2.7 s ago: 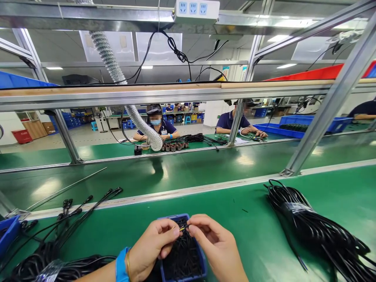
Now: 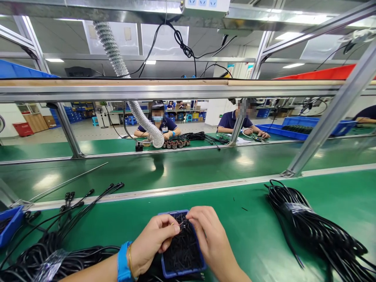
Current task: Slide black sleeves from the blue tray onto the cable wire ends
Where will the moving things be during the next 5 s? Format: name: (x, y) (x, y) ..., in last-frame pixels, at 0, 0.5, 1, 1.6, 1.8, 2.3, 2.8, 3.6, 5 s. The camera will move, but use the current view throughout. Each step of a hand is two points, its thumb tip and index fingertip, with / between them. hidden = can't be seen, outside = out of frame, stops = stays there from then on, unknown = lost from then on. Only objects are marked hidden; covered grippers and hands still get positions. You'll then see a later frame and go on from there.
right hand: (194, 219)/(186, 220) (188, 226)/(179, 228) (185, 255)/(186, 258) (179, 228)/(175, 234) (179, 230)/(178, 235) (188, 221)/(185, 227) (183, 224)/(180, 220) (187, 224)/(184, 221) (185, 223)/(180, 224)

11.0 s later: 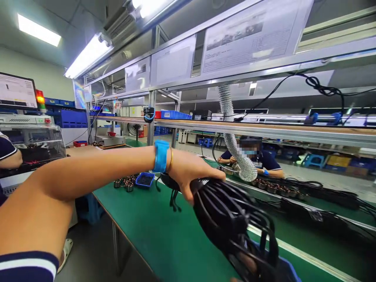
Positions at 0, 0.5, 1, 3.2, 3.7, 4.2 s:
bundle of black cables: (214, 204) (161, 212) (169, 208) (209, 182) stops
black cable with colored wire ends: hidden hidden hidden (266, 244) (274, 255) (280, 260)
left hand: (190, 205)/(220, 192) (158, 210)/(167, 216) (179, 272)/(202, 256) (277, 250)/(263, 253) unknown

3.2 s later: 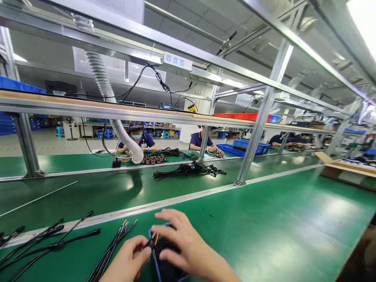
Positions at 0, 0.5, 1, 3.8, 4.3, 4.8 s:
black cable with colored wire ends: (150, 243) (157, 251) (160, 257) (147, 249) (156, 234) (155, 236)
right hand: (160, 254)/(154, 234) (165, 252)/(166, 250) (162, 260)/(161, 264) unknown

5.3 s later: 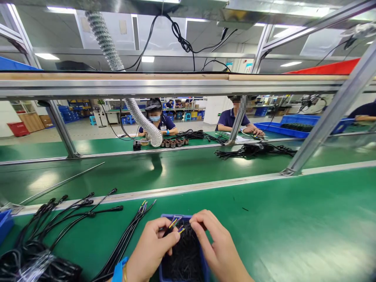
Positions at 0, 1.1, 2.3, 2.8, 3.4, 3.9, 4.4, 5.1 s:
black cable with colored wire ends: (173, 229) (170, 229) (172, 230) (173, 232) (174, 250) (167, 234) (170, 237) (168, 238)
left hand: (183, 232)/(177, 237) (184, 232)/(175, 242) (184, 236)/(178, 240) (177, 246)/(176, 238) (181, 266)/(174, 253) (172, 236)/(169, 246) (175, 243)/(173, 248) (174, 241)/(169, 247)
right hand: (194, 223)/(190, 230) (191, 228)/(188, 236) (190, 229)/(184, 235) (185, 231)/(183, 232) (177, 250)/(178, 251) (180, 258)/(175, 249) (179, 233)/(177, 238) (187, 233)/(182, 238)

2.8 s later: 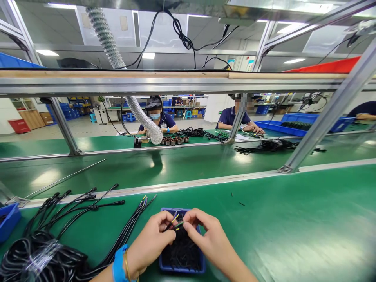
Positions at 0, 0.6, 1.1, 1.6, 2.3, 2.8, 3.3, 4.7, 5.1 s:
black cable with colored wire ends: (173, 223) (173, 239) (167, 224) (169, 228) (167, 228) (169, 230) (167, 228) stops
left hand: (176, 235)/(175, 229) (180, 253)/(173, 242) (171, 226)/(168, 235) (175, 232)/(173, 238) (173, 231)/(169, 237) (176, 234)/(172, 238) (174, 229)/(171, 242) (174, 229)/(171, 239) (175, 229)/(171, 237)
right hand: (184, 222)/(182, 224) (176, 239)/(177, 240) (179, 246)/(175, 238) (178, 225)/(176, 229) (186, 224)/(181, 228) (182, 228)/(178, 235) (183, 224)/(178, 227) (182, 228)/(175, 224) (184, 228)/(174, 228)

